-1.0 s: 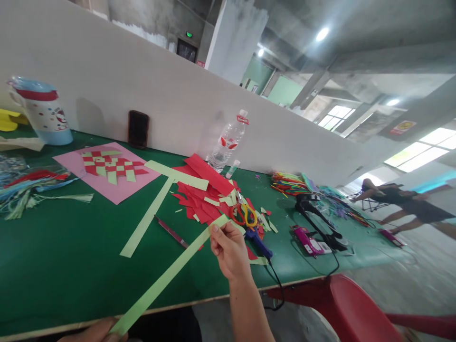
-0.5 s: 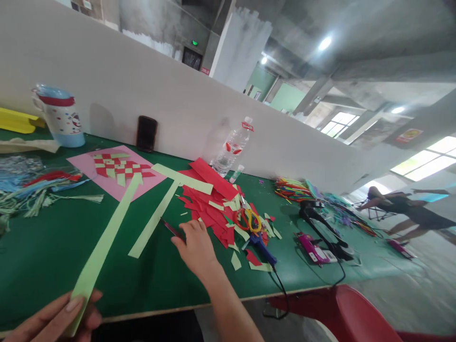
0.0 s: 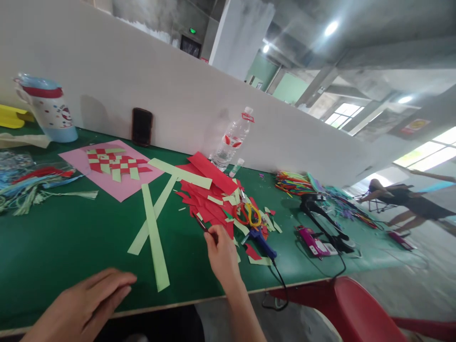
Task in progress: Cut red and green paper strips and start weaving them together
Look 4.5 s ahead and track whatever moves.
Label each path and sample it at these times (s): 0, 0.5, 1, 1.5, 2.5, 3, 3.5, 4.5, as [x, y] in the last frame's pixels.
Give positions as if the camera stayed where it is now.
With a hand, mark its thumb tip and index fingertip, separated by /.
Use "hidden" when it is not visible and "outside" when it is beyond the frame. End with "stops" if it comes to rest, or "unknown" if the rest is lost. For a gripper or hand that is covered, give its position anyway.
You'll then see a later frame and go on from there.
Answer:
folded light green paper strip: [154, 236] [155, 232] [124, 251] [110, 263] [94, 283] [155, 265] [165, 250] [155, 236]
pink utility knife: [204, 227] [205, 260] [210, 271] [214, 247] [208, 247] [233, 244] [221, 269] [216, 304]
right hand: [207, 233]/[205, 236] [207, 272]/[204, 260] [202, 272]/[197, 269] [196, 253]/[204, 265] [191, 258]/[195, 265] [217, 251]/[218, 261] [216, 271]/[226, 285] [224, 315]/[215, 301]

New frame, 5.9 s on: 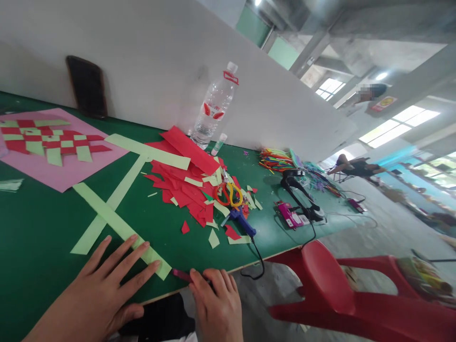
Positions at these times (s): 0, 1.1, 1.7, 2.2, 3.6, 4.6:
pink utility knife: [187, 277] [184, 265] [176, 264] [172, 258] [169, 258] [167, 249]
left hand: [144, 301]/[161, 265] [142, 306]/[160, 268] [140, 310]/[161, 266] [134, 310]/[159, 269] [136, 303]/[142, 245] [134, 301]/[143, 247]
right hand: [195, 280]/[190, 270] [193, 264]/[187, 261] [183, 261]/[178, 257] [180, 256]/[175, 251] [177, 257]/[171, 252] [175, 249]/[168, 243]

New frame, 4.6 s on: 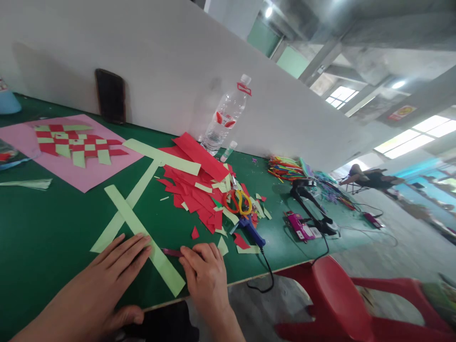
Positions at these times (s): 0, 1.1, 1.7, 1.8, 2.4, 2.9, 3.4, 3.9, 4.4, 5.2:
folded light green paper strip: [140, 234] [144, 242] [148, 249] [148, 249] [148, 250] [149, 255] [150, 255] [149, 254] [150, 255] [153, 257]
pink utility knife: [177, 254] [175, 255] [172, 254] [171, 255] [170, 248] [171, 257] [173, 254] [168, 251] [165, 248] [169, 256]
left hand: [143, 304]/[155, 251] [143, 304]/[148, 257] [141, 305]/[151, 258] [140, 305]/[152, 258] [141, 307]/[151, 259] [136, 298]/[150, 263] [138, 301]/[151, 262] [140, 299]/[151, 262] [140, 302]/[151, 262] [139, 294]/[151, 262]
right hand: [184, 255]/[178, 248] [182, 255]/[177, 248] [179, 256]/[175, 249] [178, 256]/[174, 249] [176, 250]/[172, 243] [180, 259]/[173, 252] [180, 255]/[174, 249] [175, 254]/[170, 247] [172, 248]/[167, 242] [176, 257]/[171, 251]

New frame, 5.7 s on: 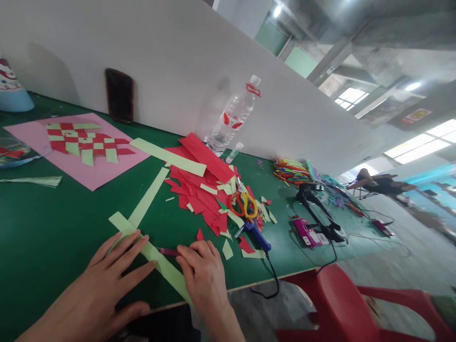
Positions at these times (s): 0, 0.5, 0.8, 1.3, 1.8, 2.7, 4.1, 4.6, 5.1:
folded light green paper strip: [161, 263] [164, 268] [164, 274] [163, 282] [161, 282] [162, 283] [160, 281] [161, 281] [164, 280]
pink utility knife: [172, 253] [171, 251] [168, 252] [170, 258] [169, 258] [166, 253] [163, 242] stops
left hand: [143, 295]/[157, 263] [142, 297]/[156, 265] [141, 300]/[156, 270] [139, 299]/[156, 270] [131, 307]/[154, 263] [131, 310]/[155, 265] [131, 312]/[154, 266] [129, 310]/[154, 264] [129, 309]/[154, 257]
right hand: [180, 254]/[174, 249] [179, 251]/[173, 247] [177, 253]/[172, 248] [177, 259]/[172, 254] [177, 259]/[172, 253] [175, 254]/[170, 248] [172, 243]/[168, 237] stops

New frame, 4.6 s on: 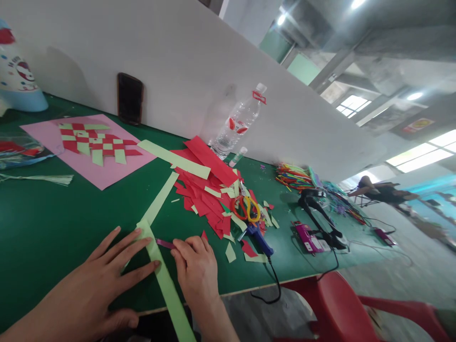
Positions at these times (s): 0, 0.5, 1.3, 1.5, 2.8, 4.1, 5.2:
folded light green paper strip: [166, 282] [169, 280] [167, 278] [167, 278] [166, 288] [143, 311] [178, 191]
pink utility knife: [170, 245] [170, 242] [168, 237] [166, 237] [190, 227] stops
left hand: [135, 310]/[160, 265] [135, 308]/[160, 258] [135, 309]/[160, 253] [136, 310]/[160, 253] [140, 291]/[158, 252] [139, 219]/[141, 205] [139, 158]/[139, 152]
right hand: [177, 248]/[173, 241] [177, 244]/[172, 239] [176, 240]/[171, 235] [174, 240]/[169, 234] [178, 246]/[178, 229] [154, 199]/[165, 185] [168, 230]/[166, 216]

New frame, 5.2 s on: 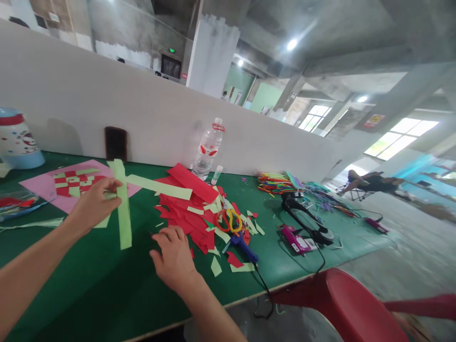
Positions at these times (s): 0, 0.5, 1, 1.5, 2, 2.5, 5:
folded light green paper strip: [123, 203] [164, 169] [154, 174] [143, 179] stops
long folded red paper sheet: [194, 183] [194, 183] [195, 183] [214, 170] [189, 195] [183, 209] [123, 275]
left hand: [121, 191]/[121, 187] [157, 183]/[158, 175] unknown
right hand: [151, 252]/[148, 239] [200, 212]/[196, 206] [204, 196]/[206, 190] [230, 191]/[224, 181] [195, 236]/[181, 227] [203, 186]/[206, 181] [177, 279]/[171, 266]

